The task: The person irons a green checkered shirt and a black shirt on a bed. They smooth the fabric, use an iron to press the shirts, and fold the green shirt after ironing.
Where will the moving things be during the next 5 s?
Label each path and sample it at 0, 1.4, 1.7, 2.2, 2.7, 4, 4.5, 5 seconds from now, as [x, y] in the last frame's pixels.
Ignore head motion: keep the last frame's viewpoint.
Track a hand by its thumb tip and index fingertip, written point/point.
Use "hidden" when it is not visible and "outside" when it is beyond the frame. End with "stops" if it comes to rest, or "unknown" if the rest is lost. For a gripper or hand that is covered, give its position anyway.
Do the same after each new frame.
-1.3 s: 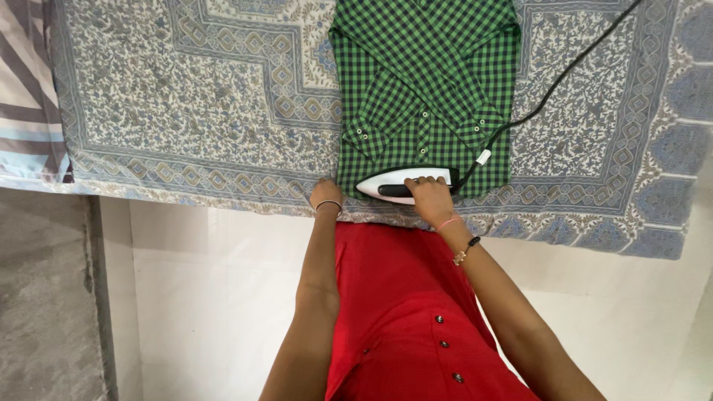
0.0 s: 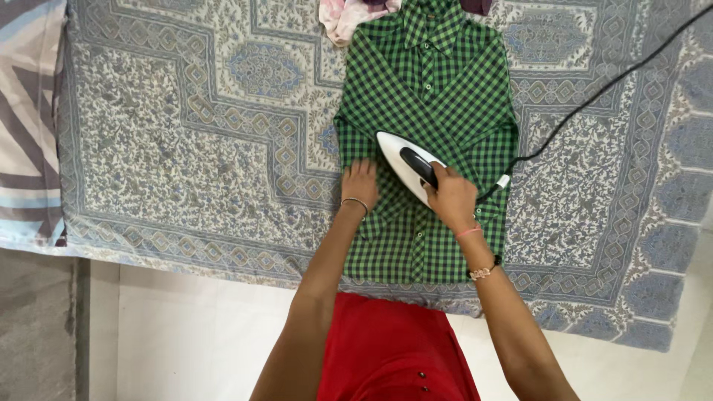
white and black electric iron: [414, 168] [491, 82] [510, 150] [545, 193] [485, 259] [582, 285] [622, 244] [625, 232]
left hand: [372, 183]/[372, 163] [419, 174]/[429, 150] [411, 203]/[424, 178] [408, 224]/[423, 204] [374, 266]/[384, 235] [555, 271]/[544, 276] [591, 252]/[582, 240] [590, 243]/[574, 224]
right hand: [426, 186]/[433, 165] [492, 99]/[511, 85] [505, 167]/[522, 154] [529, 210]/[549, 194] [482, 260]/[470, 246] [559, 302]/[581, 294] [582, 265]/[590, 256] [585, 261]/[592, 246]

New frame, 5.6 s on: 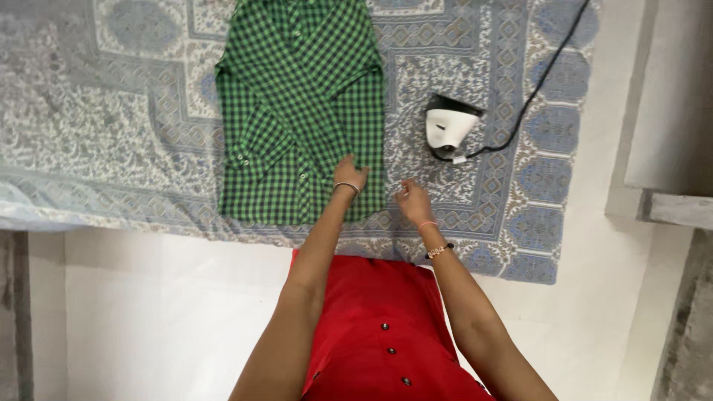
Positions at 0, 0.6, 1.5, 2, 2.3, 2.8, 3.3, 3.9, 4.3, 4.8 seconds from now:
green checkered shirt: [301, 102] [313, 101] [296, 101] [295, 95] [305, 83] [296, 72] [304, 75] [291, 77] [259, 84] [131, 121]
left hand: [370, 164]/[351, 150] [259, 176]/[238, 166] [250, 165]/[238, 166] [276, 161]/[265, 164] [315, 156]/[309, 162] [288, 91]/[283, 85] [291, 1]/outside [286, 22]/outside [225, 9]/outside [114, 42]/outside
right hand: [398, 191]/[403, 182] [367, 180]/[388, 176] [348, 182]/[345, 178] [334, 170]/[326, 164] [291, 167]/[306, 154] [300, 152]/[312, 158] [300, 160]/[310, 166] [289, 165]/[300, 168] [259, 174]/[273, 176] [157, 207]/[174, 207]

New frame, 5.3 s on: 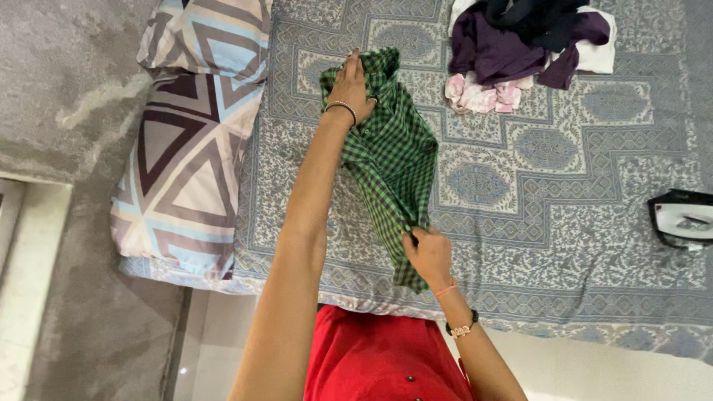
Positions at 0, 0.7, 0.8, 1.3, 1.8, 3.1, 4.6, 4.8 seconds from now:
green checkered shirt: [389, 159] [348, 151] [346, 157] [361, 170] [360, 175] [355, 145] [363, 159] [357, 158]
left hand: [371, 102]/[355, 58] [320, 85]/[312, 46] [315, 87]/[308, 52] [290, 68]/[283, 52] [297, 76]/[286, 70] [289, 192]/[274, 206] [287, 116]/[285, 114] [268, 107]/[264, 105]
right hand: [404, 233]/[413, 235] [331, 193]/[338, 195] [326, 193]/[335, 193] [377, 81]/[382, 75] [359, 70]/[365, 66] [386, 191]/[393, 192] [402, 115]/[410, 106] [407, 116]/[410, 113]

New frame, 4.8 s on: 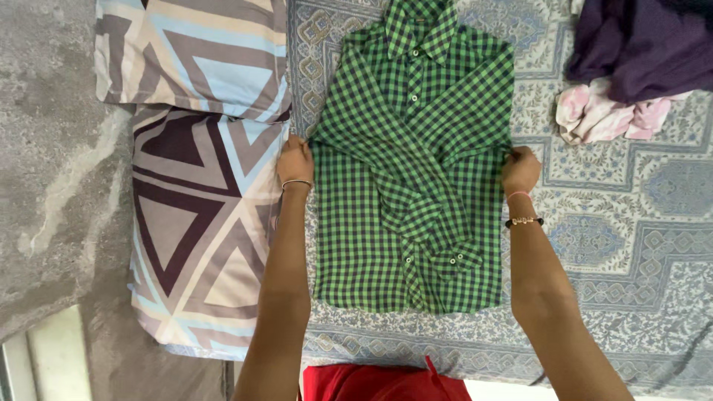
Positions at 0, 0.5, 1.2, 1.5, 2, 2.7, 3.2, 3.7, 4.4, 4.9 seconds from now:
green checkered shirt: [411, 165] [410, 159] [399, 165] [400, 168] [402, 161] [397, 161] [395, 153] [395, 153] [412, 142] [408, 138]
left hand: [307, 144]/[300, 141] [387, 208]/[415, 188] [335, 239]/[323, 228] [312, 247]/[297, 243] [318, 275]/[306, 268] [353, 316]/[367, 294] [337, 303]/[348, 280] [344, 185]/[342, 165] [331, 6]/[327, 4] [354, 84]/[341, 53]
right hand: [509, 152]/[514, 146] [458, 241]/[475, 230] [467, 253]/[468, 248] [477, 269]/[488, 263] [481, 291]/[497, 287] [413, 285]/[410, 279] [431, 310]/[430, 289] [477, 198]/[480, 194] [498, 1]/outside [444, 74]/[464, 42]

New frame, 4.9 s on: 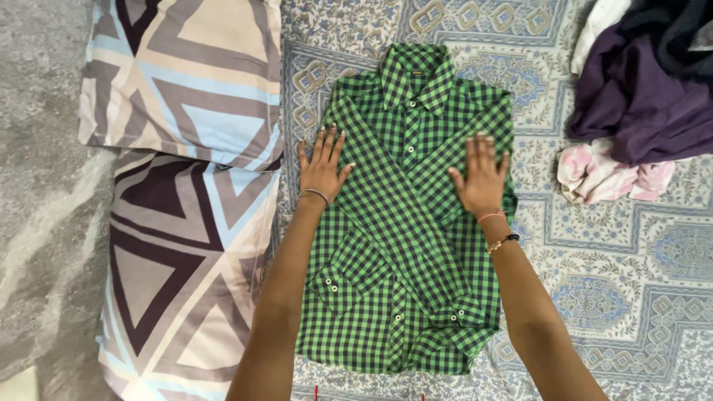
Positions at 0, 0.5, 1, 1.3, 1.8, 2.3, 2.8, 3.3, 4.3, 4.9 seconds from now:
black shirt: [674, 28] [674, 28] [674, 28] [674, 28] [674, 28] [674, 28] [674, 28] [674, 28] [668, 52] [706, 232]
left hand: [354, 164]/[343, 133] [357, 270]/[350, 240] [377, 374]/[388, 341] [360, 387]/[385, 362] outside/[515, 394] outside outside outside outside outside
right hand: [448, 166]/[470, 136] [445, 298]/[465, 271] [457, 373]/[454, 347] [470, 389]/[471, 367] outside/[566, 400] outside outside outside outside outside

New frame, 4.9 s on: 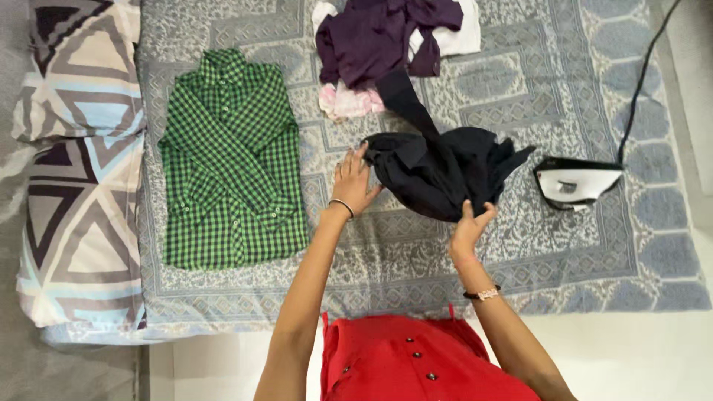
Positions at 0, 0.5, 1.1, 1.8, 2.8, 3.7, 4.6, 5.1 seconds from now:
black shirt: [443, 167] [414, 190] [419, 225] [442, 217] [417, 178] [434, 115] [400, 88] [416, 57]
left hand: [377, 190]/[366, 167] [372, 220]/[355, 209] [365, 246]/[367, 265] [408, 215]/[409, 200] [329, 139]/[325, 131] [341, 102]/[324, 95] [386, 179]/[369, 181] [443, 131]/[449, 138]
right hand: [466, 200]/[484, 199] [421, 229]/[424, 216] [432, 232]/[430, 225] [440, 223]/[440, 192] [485, 163]/[488, 154] [554, 63]/[565, 62] [431, 174]/[436, 176] [444, 135]/[443, 114]

